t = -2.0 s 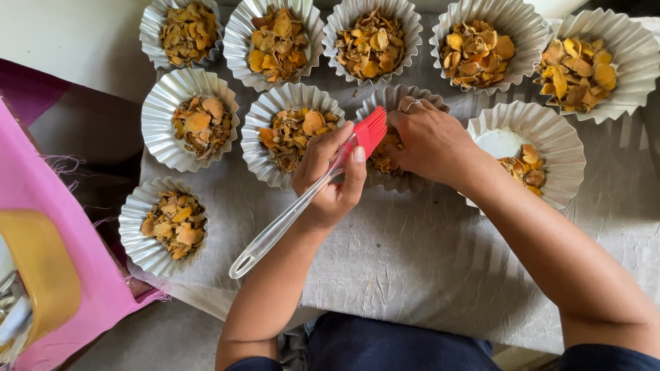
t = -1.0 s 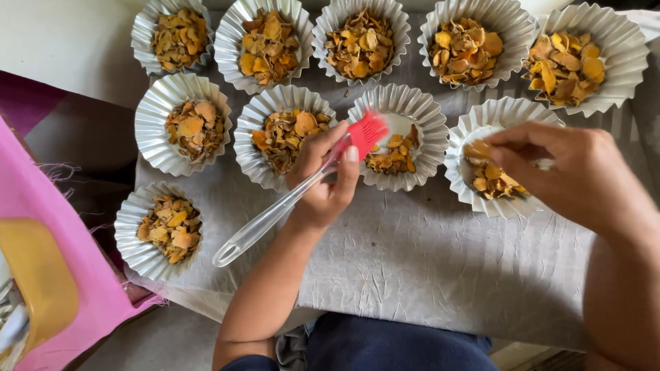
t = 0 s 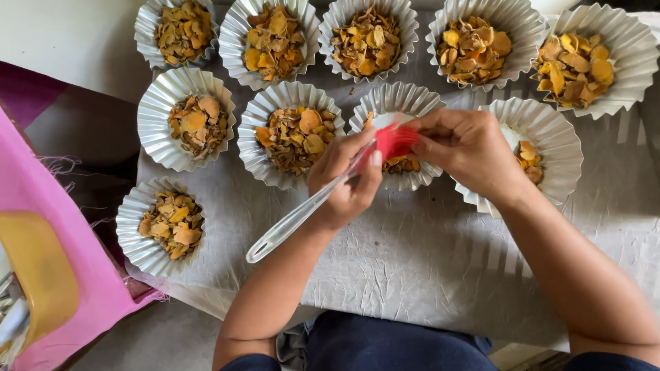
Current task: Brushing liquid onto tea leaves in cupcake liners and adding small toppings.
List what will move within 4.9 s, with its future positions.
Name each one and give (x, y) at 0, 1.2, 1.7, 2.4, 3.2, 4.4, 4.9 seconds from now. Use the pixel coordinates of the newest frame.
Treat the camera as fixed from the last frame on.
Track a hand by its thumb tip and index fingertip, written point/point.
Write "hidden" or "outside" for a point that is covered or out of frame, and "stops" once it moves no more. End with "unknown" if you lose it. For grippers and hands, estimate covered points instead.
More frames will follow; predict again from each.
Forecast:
red silicone brush with clear handle: (328, 193) (309, 189) (330, 201) (309, 189) (311, 183) (319, 190) (322, 196)
dried turmeric slice: hidden hidden hidden hidden hidden (411, 144) (442, 139)
left hand: (375, 155)/(371, 132) (362, 146)/(356, 121) (391, 171)/(388, 147) (364, 153)/(360, 127) (361, 150)/(357, 124) (373, 152)/(367, 125) (379, 159)/(379, 135)
right hand: (408, 144)/(404, 129) (397, 131)/(406, 132) (420, 142)/(424, 129) (401, 160)/(402, 157) (429, 129)/(417, 114) (408, 136)/(405, 130) (453, 141)/(448, 132)

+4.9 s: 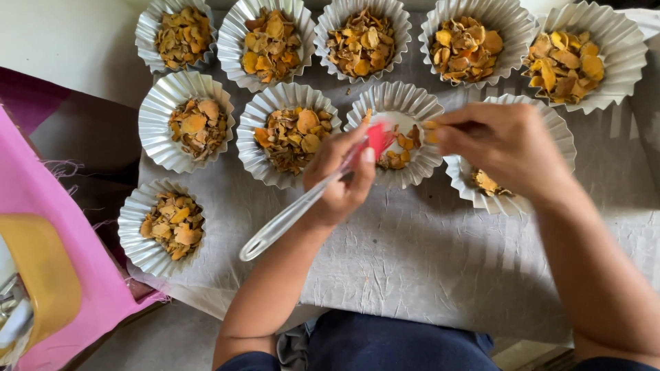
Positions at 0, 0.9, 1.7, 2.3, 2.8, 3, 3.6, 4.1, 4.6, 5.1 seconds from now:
red silicone brush with clear handle: (315, 193) (294, 185) (306, 193) (301, 190) (308, 189) (322, 177) (276, 171) (281, 167) (332, 183) (297, 186)
dried turmeric slice: hidden hidden hidden hidden (403, 137) (416, 138) hidden hidden hidden hidden
left hand: (369, 155)/(368, 132) (344, 141)/(335, 117) (353, 151)/(338, 126) (347, 142)/(335, 119) (359, 150)/(352, 123) (375, 152)/(375, 127) (327, 134)/(315, 106) (338, 134)/(327, 108) (372, 146)/(369, 124) (346, 143)/(334, 118)
right hand: (440, 136)/(435, 127) (382, 153)/(381, 147) (510, 164)/(519, 163) (385, 143)/(397, 139) (411, 145)/(417, 109) (422, 149)/(430, 114) (383, 128)/(387, 131) (378, 137)/(390, 132) (393, 124)/(391, 121) (506, 146)/(514, 159)

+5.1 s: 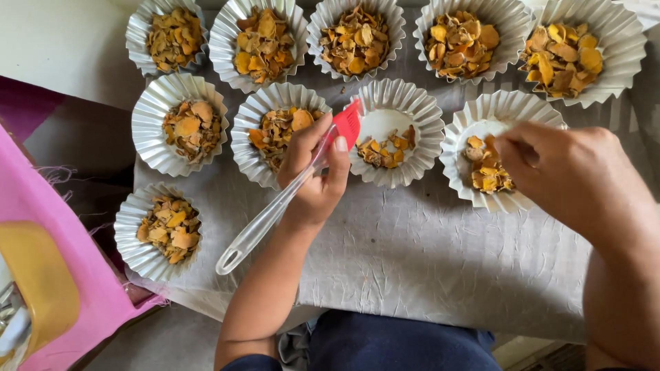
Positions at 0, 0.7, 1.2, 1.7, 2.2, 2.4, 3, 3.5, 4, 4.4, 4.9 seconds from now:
red silicone brush with clear handle: (291, 190) (291, 189) (299, 185) (279, 167) (272, 171) (279, 174) (290, 179) (280, 178) (291, 187) (311, 196) (297, 195)
left hand: (339, 144)/(326, 119) (336, 141)/(324, 118) (355, 155)/(351, 132) (337, 140)/(330, 114) (329, 135)/(319, 112) (335, 140)/(326, 114) (346, 146)/(343, 124) (330, 138)/(320, 110) (347, 160)/(342, 135) (364, 162)/(362, 140) (348, 154)/(339, 129)
right hand: (502, 144)/(511, 157) (374, 143)/(378, 140) (413, 154)/(411, 135) (484, 178)/(494, 163) (374, 148)/(386, 146) (383, 142)/(388, 142) (459, 156)/(457, 154) (368, 151)/(375, 141) (390, 130)/(384, 129) (420, 145)/(415, 142) (404, 158)/(400, 155)

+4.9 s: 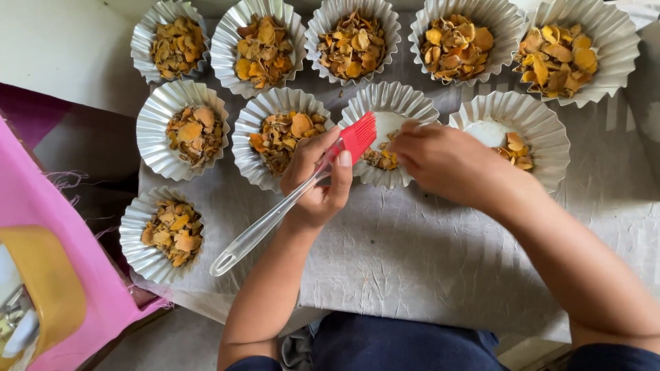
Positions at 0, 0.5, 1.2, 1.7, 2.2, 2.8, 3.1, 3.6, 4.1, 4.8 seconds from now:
red silicone brush with clear handle: (295, 196) (292, 194) (289, 185) (288, 186) (292, 184) (288, 187) (288, 186) (288, 187) (309, 193) (298, 192)
left hand: (344, 155)/(334, 131) (342, 150)/(333, 127) (342, 153)/(334, 127) (336, 148)/(329, 123) (344, 156)/(340, 132) (340, 153)/(332, 128) (340, 150)/(331, 126) (338, 148)/(331, 125) (353, 155)/(349, 132) (346, 153)/(337, 128)
right hand: (401, 160)/(397, 156) (380, 150)/(389, 149) (477, 158)/(474, 151) (390, 160)/(392, 154) (385, 136)/(384, 127) (498, 171)/(500, 158) (424, 146)/(423, 145) (398, 148)/(400, 147) (389, 128)/(385, 128) (465, 158)/(461, 132)

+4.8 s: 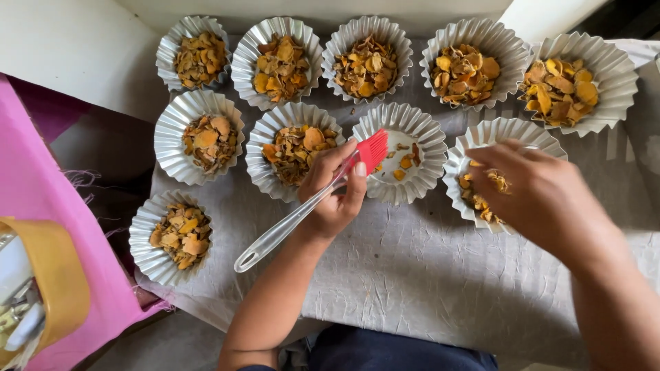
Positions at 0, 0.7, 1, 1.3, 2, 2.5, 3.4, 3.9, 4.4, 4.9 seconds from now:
red silicone brush with clear handle: (311, 202) (309, 202) (317, 210) (308, 197) (297, 195) (309, 192) (300, 191) (294, 192) (302, 192) (308, 184)
left hand: (359, 168)/(352, 144) (359, 170)/(354, 146) (370, 181)/(367, 157) (355, 166)/(349, 143) (343, 158)/(334, 135) (356, 163)/(351, 141) (349, 157)/(342, 133) (347, 164)/(340, 139) (355, 166)/(349, 141) (355, 161)/(349, 139)
right hand: (471, 178)/(469, 155) (395, 157)/(395, 143) (406, 159)/(411, 142) (503, 185)/(504, 173) (374, 166)/(381, 170) (410, 152)/(410, 149) (404, 160)/(404, 151) (388, 155)/(388, 142) (468, 158)/(462, 150) (418, 170)/(412, 162)

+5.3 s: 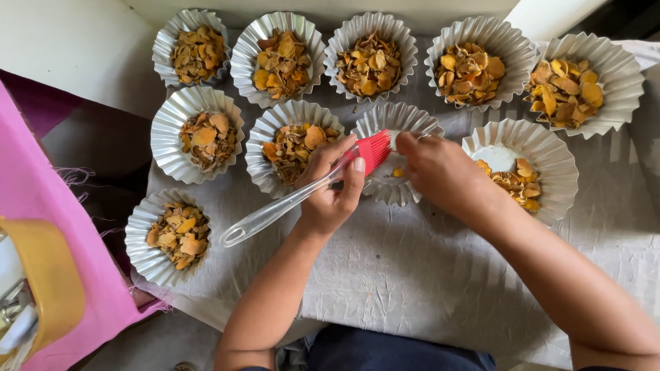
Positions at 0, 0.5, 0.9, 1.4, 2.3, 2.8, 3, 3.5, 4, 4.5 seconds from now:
red silicone brush with clear handle: (330, 207) (337, 213) (314, 199) (304, 198) (315, 197) (289, 192) (292, 191) (316, 210) (317, 199) (315, 196)
small dried turmeric piece: hidden hidden hidden hidden hidden hidden hidden (402, 147) (512, 155) hidden
left hand: (358, 160)/(352, 137) (387, 182)/(386, 163) (366, 168)/(357, 142) (355, 160)/(347, 137) (364, 165)/(358, 142) (334, 151)/(321, 127) (338, 152)/(325, 128) (366, 176)/(362, 155) (367, 165)/(359, 143) (362, 163)/(357, 139)
right hand: (412, 169)/(405, 150) (422, 171)/(432, 157) (517, 202)/(526, 176) (397, 177)/(394, 176) (521, 178)/(526, 162) (384, 161)/(384, 168) (377, 159)/(380, 168) (412, 151)/(423, 135) (507, 208)/(514, 180) (504, 168)/(523, 146)

